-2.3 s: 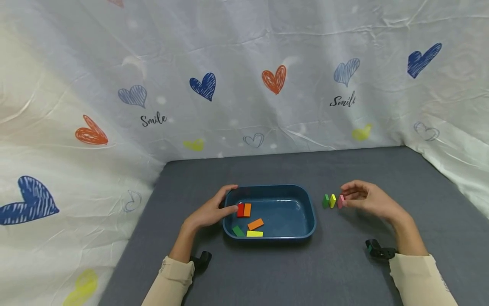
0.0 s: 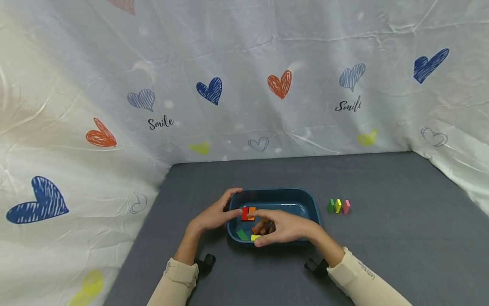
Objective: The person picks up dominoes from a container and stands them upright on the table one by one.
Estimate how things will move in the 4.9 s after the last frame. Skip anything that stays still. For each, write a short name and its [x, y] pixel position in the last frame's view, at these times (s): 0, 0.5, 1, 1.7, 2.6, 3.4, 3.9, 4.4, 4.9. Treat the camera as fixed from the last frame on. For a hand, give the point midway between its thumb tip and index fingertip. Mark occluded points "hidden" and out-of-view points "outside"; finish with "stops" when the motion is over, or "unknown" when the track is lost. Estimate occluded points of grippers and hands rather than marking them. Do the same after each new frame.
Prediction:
yellow domino: [255, 237] hidden hidden [266, 239] [268, 238] [282, 227] [309, 209] [346, 198] [357, 197]
right hand: [249, 229] [248, 239] [252, 238] [262, 235] [265, 235] [278, 228] [305, 211] [343, 195] [354, 194]

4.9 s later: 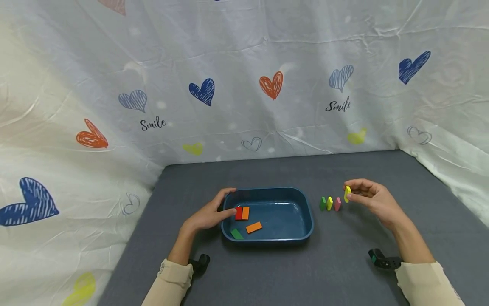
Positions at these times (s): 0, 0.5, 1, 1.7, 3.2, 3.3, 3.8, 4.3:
orange domino: [254, 227] [254, 227] [254, 227] [254, 227] [254, 227] [254, 227] [254, 230] [253, 237]
right hand: [344, 192] [343, 199] [341, 201] [343, 197] [249, 221] [248, 222] [246, 231] [244, 237]

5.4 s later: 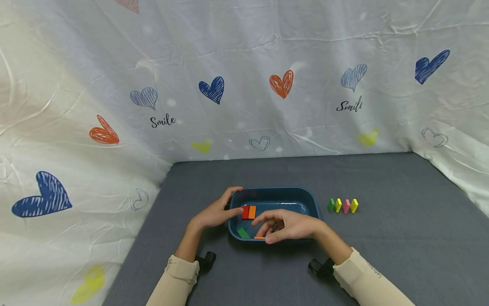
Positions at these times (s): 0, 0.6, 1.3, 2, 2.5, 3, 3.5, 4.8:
orange domino: [261, 237] [263, 236] [266, 237] [291, 214] [326, 201] [359, 192] [368, 196] [362, 206]
right hand: [257, 232] [260, 229] [263, 234] [289, 215] [323, 201] [356, 190] [365, 194] [358, 205]

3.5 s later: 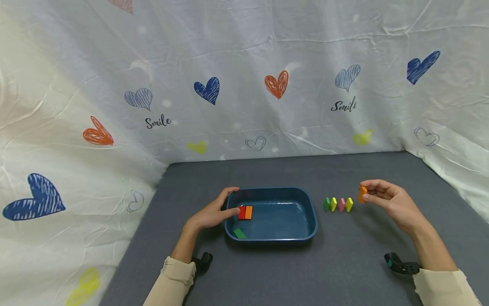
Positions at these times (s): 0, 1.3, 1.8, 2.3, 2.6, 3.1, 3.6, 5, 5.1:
orange domino: [362, 195] [357, 204] stops
right hand: [360, 193] [353, 203] [354, 202] [355, 189] [343, 186] [313, 190] [284, 197] [238, 228] [237, 229]

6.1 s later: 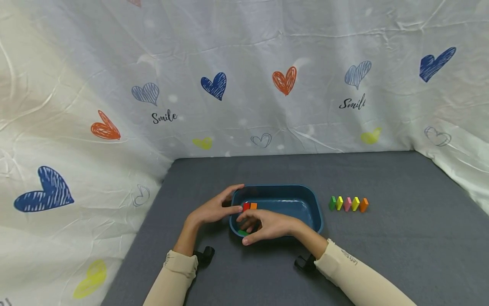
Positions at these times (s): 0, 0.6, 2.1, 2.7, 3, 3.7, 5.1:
dark green domino: [244, 233] hidden [262, 231] [278, 213] [289, 207] [337, 193] [372, 205]
right hand: [238, 231] [241, 232] [260, 231] [274, 214] [285, 210] [334, 191] [369, 203]

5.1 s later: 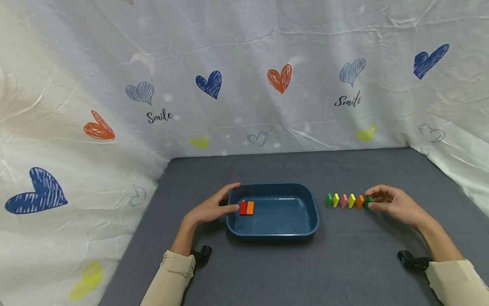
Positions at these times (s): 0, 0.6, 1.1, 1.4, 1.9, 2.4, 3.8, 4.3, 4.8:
orange domino: [250, 207] [250, 207] [250, 207] [250, 207] [250, 207] [250, 207] [250, 211] [258, 219] [270, 222]
red domino: [243, 207] [243, 207] [243, 207] [243, 207] [243, 207] [243, 207] [239, 213] [248, 227] [252, 228]
right hand: [365, 200] [366, 196] [356, 180] [332, 179] [284, 191] [261, 200] [242, 215] [246, 223] [259, 215]

